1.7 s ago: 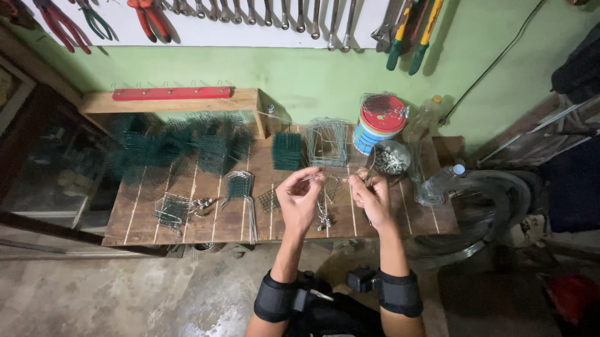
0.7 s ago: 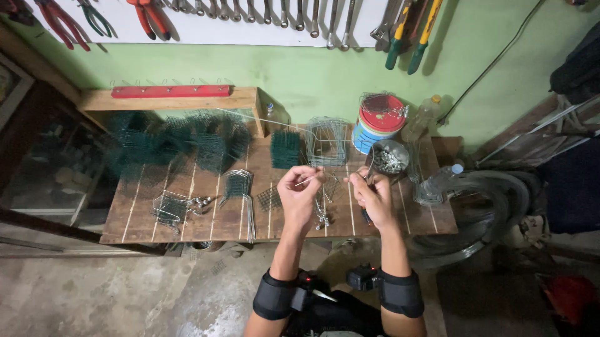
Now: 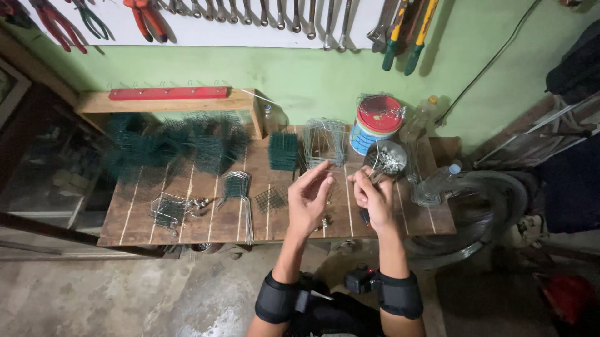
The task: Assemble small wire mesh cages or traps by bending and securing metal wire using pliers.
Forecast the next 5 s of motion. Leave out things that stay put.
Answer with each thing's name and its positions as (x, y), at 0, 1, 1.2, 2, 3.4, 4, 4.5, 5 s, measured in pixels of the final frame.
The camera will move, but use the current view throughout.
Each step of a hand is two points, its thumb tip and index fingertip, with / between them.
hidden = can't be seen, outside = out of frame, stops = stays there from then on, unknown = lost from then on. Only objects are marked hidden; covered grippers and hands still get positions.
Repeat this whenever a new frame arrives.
left hand: (331, 180)/(328, 162) (325, 179)/(320, 167) (324, 177)/(319, 170) (326, 178)/(320, 164) (338, 186)/(336, 163) (333, 182)/(331, 168) (335, 184)/(334, 171) (337, 183)/(338, 172)
right hand: (360, 174)/(353, 181) (349, 178)/(342, 184) (349, 179)/(343, 185) (351, 177)/(352, 182) (348, 177)/(350, 187) (341, 185)/(362, 154) (342, 184)/(348, 173) (346, 181)/(346, 181)

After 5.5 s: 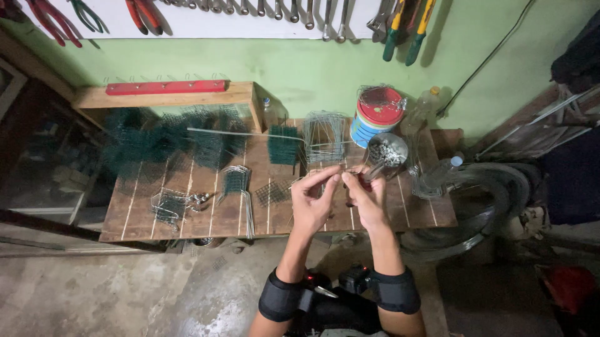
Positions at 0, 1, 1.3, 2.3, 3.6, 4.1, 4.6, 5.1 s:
bent wire frame with mesh panel: (330, 167) (327, 164) (328, 162) (327, 167) (327, 166) (329, 165) (331, 166) (342, 173)
red-handled pliers: (367, 179) (364, 179) (370, 175) (365, 180) (363, 177) (365, 177) (357, 179) (385, 174)
left hand: (337, 179)/(338, 168) (333, 177)/(334, 164) (337, 186)/(336, 162) (335, 181)/(333, 169) (334, 180)/(335, 171) (333, 185)/(333, 167) (329, 179)/(324, 158) (337, 196)/(317, 154)
right hand: (345, 177)/(347, 174) (350, 172)/(346, 175) (353, 171)/(351, 176) (350, 176)/(348, 180) (345, 180)/(344, 178) (345, 179)/(343, 178) (339, 184)/(337, 184) (374, 167)/(367, 160)

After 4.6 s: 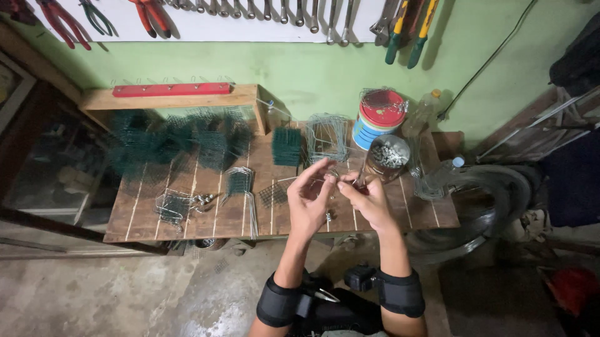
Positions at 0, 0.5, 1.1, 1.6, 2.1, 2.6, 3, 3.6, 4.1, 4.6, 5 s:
bent wire frame with mesh panel: (334, 167) (344, 173) (339, 174) (334, 176) (333, 176) (333, 176) (331, 176) (330, 176) (334, 174) (334, 171) (339, 170)
red-handled pliers: (360, 180) (388, 175) (382, 175) (375, 180) stops
left hand: (332, 179)/(327, 158) (340, 196)/(320, 155) (338, 184)/(310, 147) (347, 190)/(340, 168) (343, 189)/(336, 173) (346, 191)/(338, 176) (344, 191)/(337, 175) (341, 190)/(338, 181) (341, 190)/(332, 165) (340, 188)/(318, 169) (340, 183)/(307, 147)
right hand: (341, 185)/(339, 185) (376, 167)/(370, 161) (371, 164)/(365, 171) (369, 166)/(364, 167) (366, 167)/(358, 173) (366, 167)/(362, 171) (365, 167)/(357, 172) (365, 170)/(355, 176) (367, 169)/(357, 173) (368, 168)/(363, 171) (374, 167)/(365, 168)

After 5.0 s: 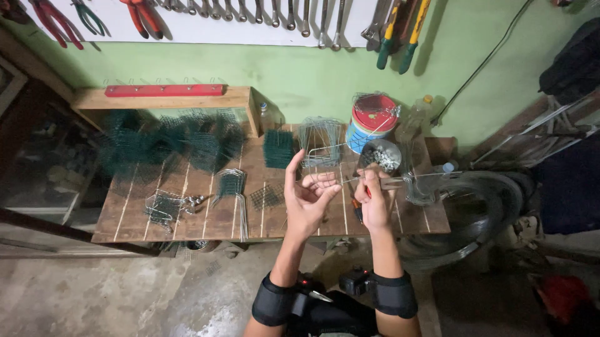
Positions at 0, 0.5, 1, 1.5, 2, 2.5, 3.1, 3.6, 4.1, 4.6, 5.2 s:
bent wire frame with mesh panel: (336, 175) (335, 175) (335, 174) (328, 169) (325, 171) stops
red-handled pliers: (375, 186) (375, 188) (374, 187) (366, 184) (359, 188) (356, 190) (356, 189) (361, 186) (361, 185) (357, 188) (355, 190)
left hand: (336, 188)/(304, 152) (336, 184)/(303, 150) (335, 185)/(304, 151) (332, 185)/(305, 149) (325, 184)/(301, 149) (321, 182)/(302, 155) (320, 179)/(300, 158) (316, 174)/(290, 152) (331, 179)/(327, 158) (325, 178)/(320, 163) (324, 177)/(319, 168)
right hand: (370, 173)/(362, 174) (370, 172)/(360, 174) (369, 172)/(362, 169) (364, 169)/(358, 175) (355, 175)/(351, 173) (353, 176)/(350, 176) (350, 174)/(343, 174) (352, 173)/(349, 172) (354, 170)/(347, 173) (346, 176)/(340, 177) (346, 178)/(342, 175)

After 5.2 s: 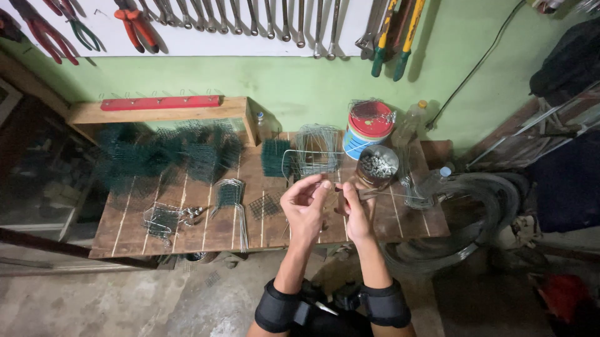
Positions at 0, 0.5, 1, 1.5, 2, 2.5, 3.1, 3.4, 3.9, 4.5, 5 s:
bent wire frame with mesh panel: (323, 179) (324, 178) (322, 177) (323, 178) (324, 178) (328, 181) (327, 185) (324, 182) (324, 187) (334, 193) (333, 194)
left hand: (327, 185)/(322, 176) (335, 190)/(331, 168) (332, 187)/(327, 170) (331, 185)/(328, 174) (334, 186)/(330, 169) (335, 191)/(334, 179) (332, 191)/(322, 170) (328, 190)/(316, 165) (332, 193)/(316, 173) (319, 189)/(310, 168) (318, 187)/(332, 183)

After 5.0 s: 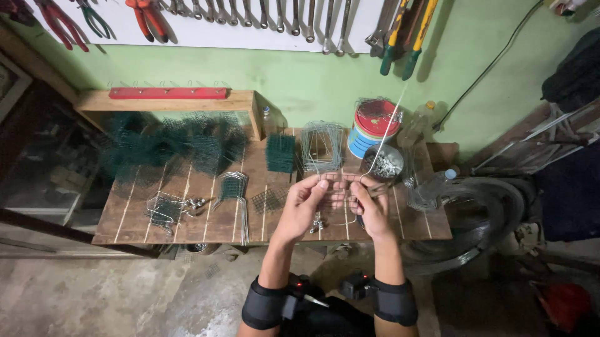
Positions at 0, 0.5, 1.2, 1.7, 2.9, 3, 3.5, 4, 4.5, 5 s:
left hand: (325, 183)/(339, 179) (317, 181)/(337, 176) (311, 180)/(316, 167) (308, 180)/(312, 176) (311, 184)/(312, 180) (309, 182)/(310, 180) (314, 187)/(314, 182) (319, 198)/(314, 191) (318, 201)/(309, 196) (315, 194)/(306, 177)
right hand: (355, 184)/(346, 177) (354, 183)/(337, 179) (338, 179)/(336, 169) (347, 179)/(341, 172) (350, 185)/(351, 184) (348, 188)/(349, 187) (357, 193)/(361, 187) (346, 195)/(351, 189) (346, 195)/(352, 190) (350, 185)/(344, 190)

